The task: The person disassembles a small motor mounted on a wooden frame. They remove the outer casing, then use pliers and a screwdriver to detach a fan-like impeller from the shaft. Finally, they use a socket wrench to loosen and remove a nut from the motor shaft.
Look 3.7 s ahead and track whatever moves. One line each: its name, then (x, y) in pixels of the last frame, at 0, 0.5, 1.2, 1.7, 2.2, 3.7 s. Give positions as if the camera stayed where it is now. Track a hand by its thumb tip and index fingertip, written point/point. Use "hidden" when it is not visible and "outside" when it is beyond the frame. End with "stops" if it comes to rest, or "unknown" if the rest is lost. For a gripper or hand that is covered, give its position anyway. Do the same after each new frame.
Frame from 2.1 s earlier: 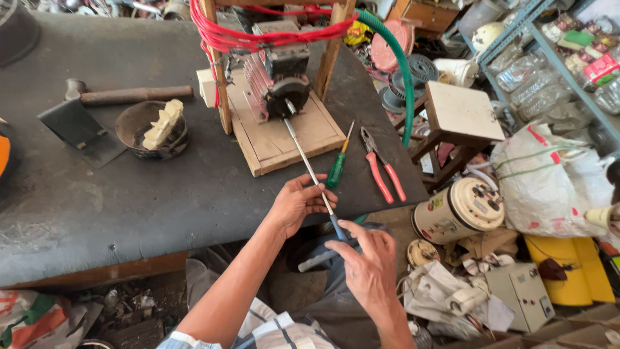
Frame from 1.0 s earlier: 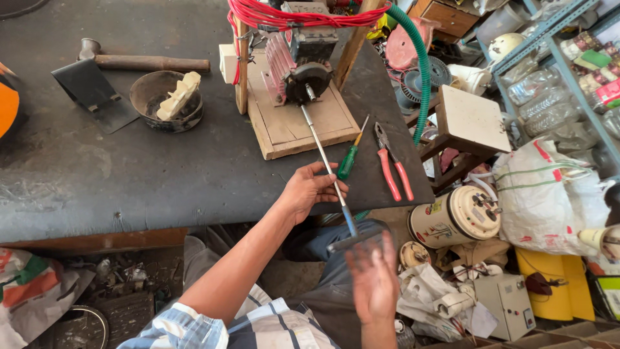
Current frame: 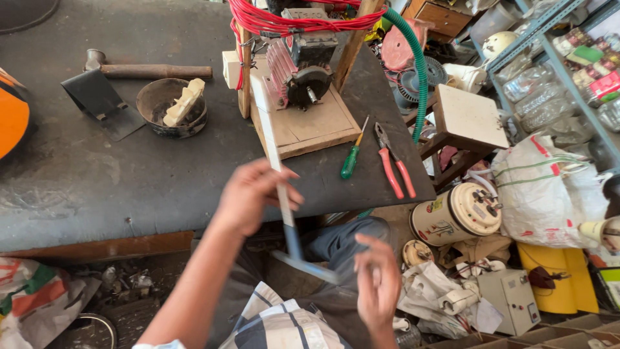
T-handle socket wrench with blue grip: (280, 184) (92, 86) (132, 90) stops
left hand: (283, 171)/(291, 177) (96, 56)/(102, 54) (142, 71)/(137, 44) (139, 73)/(140, 53) (141, 74)/(141, 54) (139, 65)/(130, 44)
right hand: (361, 263)/(360, 261) (322, 158)/(323, 146) (295, 110)/(307, 108) (294, 110)/(304, 105) (293, 110)/(299, 106) (181, 103)/(177, 91)

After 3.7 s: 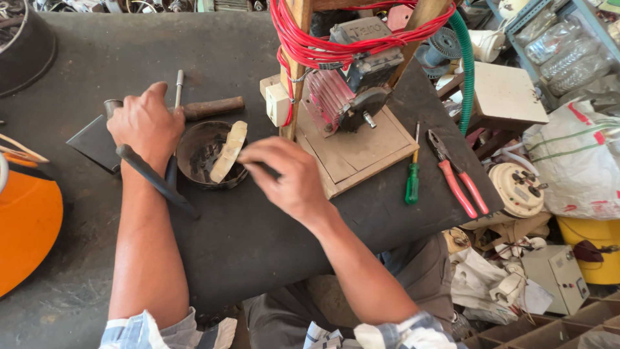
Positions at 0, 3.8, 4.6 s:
T-handle socket wrench with blue grip: (175, 141) (160, 138) (170, 142)
left hand: (175, 111)/(161, 88) (76, 81)/(86, 66) (148, 71)/(157, 59)
right hand: (248, 165)/(245, 154) (393, 168)/(394, 162) (168, 214)/(166, 175)

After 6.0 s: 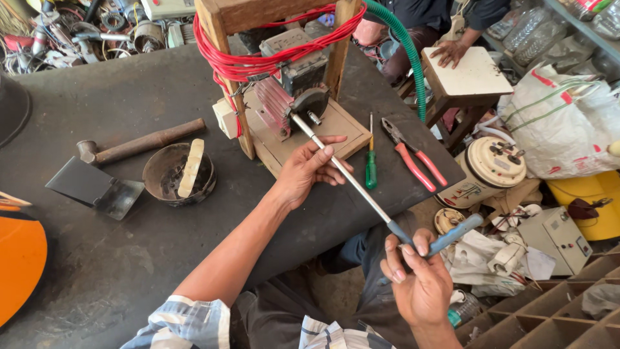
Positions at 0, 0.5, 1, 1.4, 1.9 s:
left hand: (328, 147)/(343, 140) (324, 145)/(341, 141) (323, 147)/(336, 152) stops
right hand: (410, 251)/(421, 252) (396, 250)/(404, 253) (408, 259)/(415, 257) (407, 255)/(401, 251) (405, 266)/(406, 250)

